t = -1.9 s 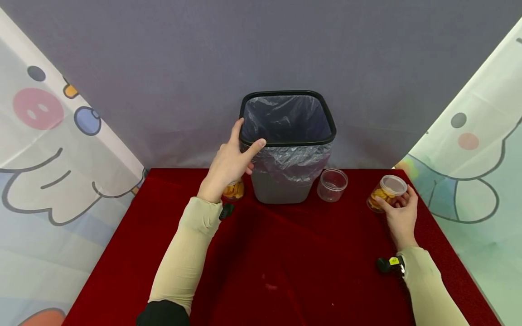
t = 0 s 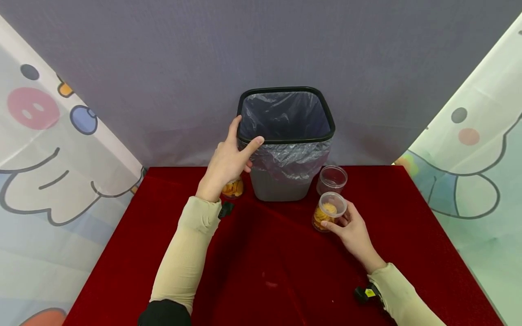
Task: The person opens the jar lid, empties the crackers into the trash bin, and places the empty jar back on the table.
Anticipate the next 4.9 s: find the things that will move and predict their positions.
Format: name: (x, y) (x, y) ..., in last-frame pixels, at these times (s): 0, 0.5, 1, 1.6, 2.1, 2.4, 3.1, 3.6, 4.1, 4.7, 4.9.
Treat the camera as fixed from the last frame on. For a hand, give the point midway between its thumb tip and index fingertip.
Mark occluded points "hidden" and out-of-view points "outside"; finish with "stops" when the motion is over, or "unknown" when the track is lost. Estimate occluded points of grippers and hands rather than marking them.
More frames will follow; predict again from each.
clear plastic cracker jar: (328, 214) (304, 226) (301, 228) stops
small clear plastic lid: (332, 205) (305, 218) (302, 220) stops
right hand: (331, 212) (304, 227) (300, 231) stops

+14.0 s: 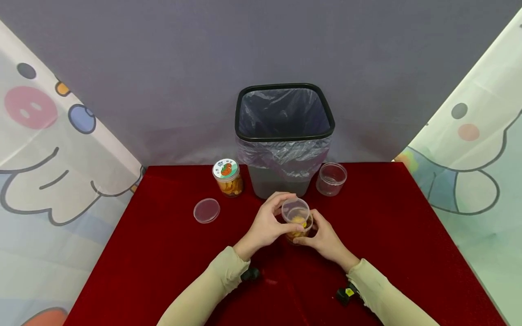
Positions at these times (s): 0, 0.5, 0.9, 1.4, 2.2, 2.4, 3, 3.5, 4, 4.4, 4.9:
small clear plastic lid: (295, 211) (278, 204) (253, 204) (236, 213) (233, 220) stops
left hand: (300, 214) (282, 206) (255, 206) (236, 214) (232, 218) (230, 211) (231, 180) (236, 150) (242, 129) (245, 123) (246, 124)
right hand: (296, 231) (296, 231) (296, 231) (296, 231) (296, 231) (297, 231) (296, 231) (296, 232) (296, 232) (296, 232) (304, 223)

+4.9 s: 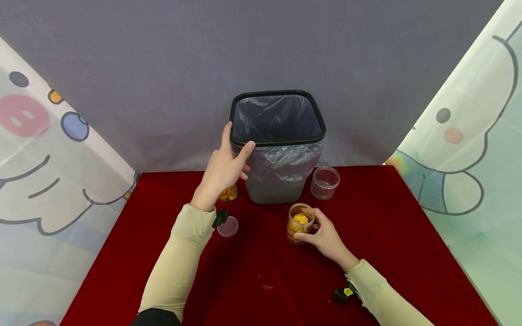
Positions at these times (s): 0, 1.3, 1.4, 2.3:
clear plastic cracker jar: (300, 224) (359, 149) (357, 142) (329, 104)
right hand: (299, 226) (357, 147) (356, 139) (331, 101)

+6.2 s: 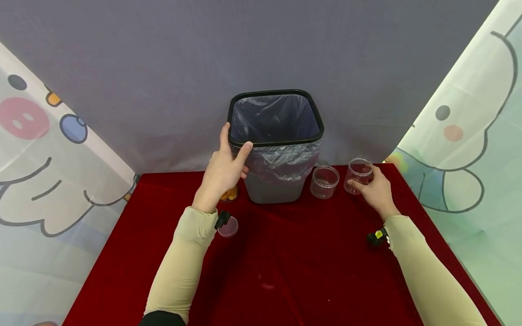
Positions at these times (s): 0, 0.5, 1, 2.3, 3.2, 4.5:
jar with orange-print lid: (229, 193) (229, 193) (229, 193) (229, 193) (222, 184) (260, 227)
left hand: (237, 130) (237, 130) (236, 130) (212, 173) (216, 181) (260, 228)
right hand: (363, 174) (361, 180) (362, 181) (366, 206) (337, 218) (310, 224)

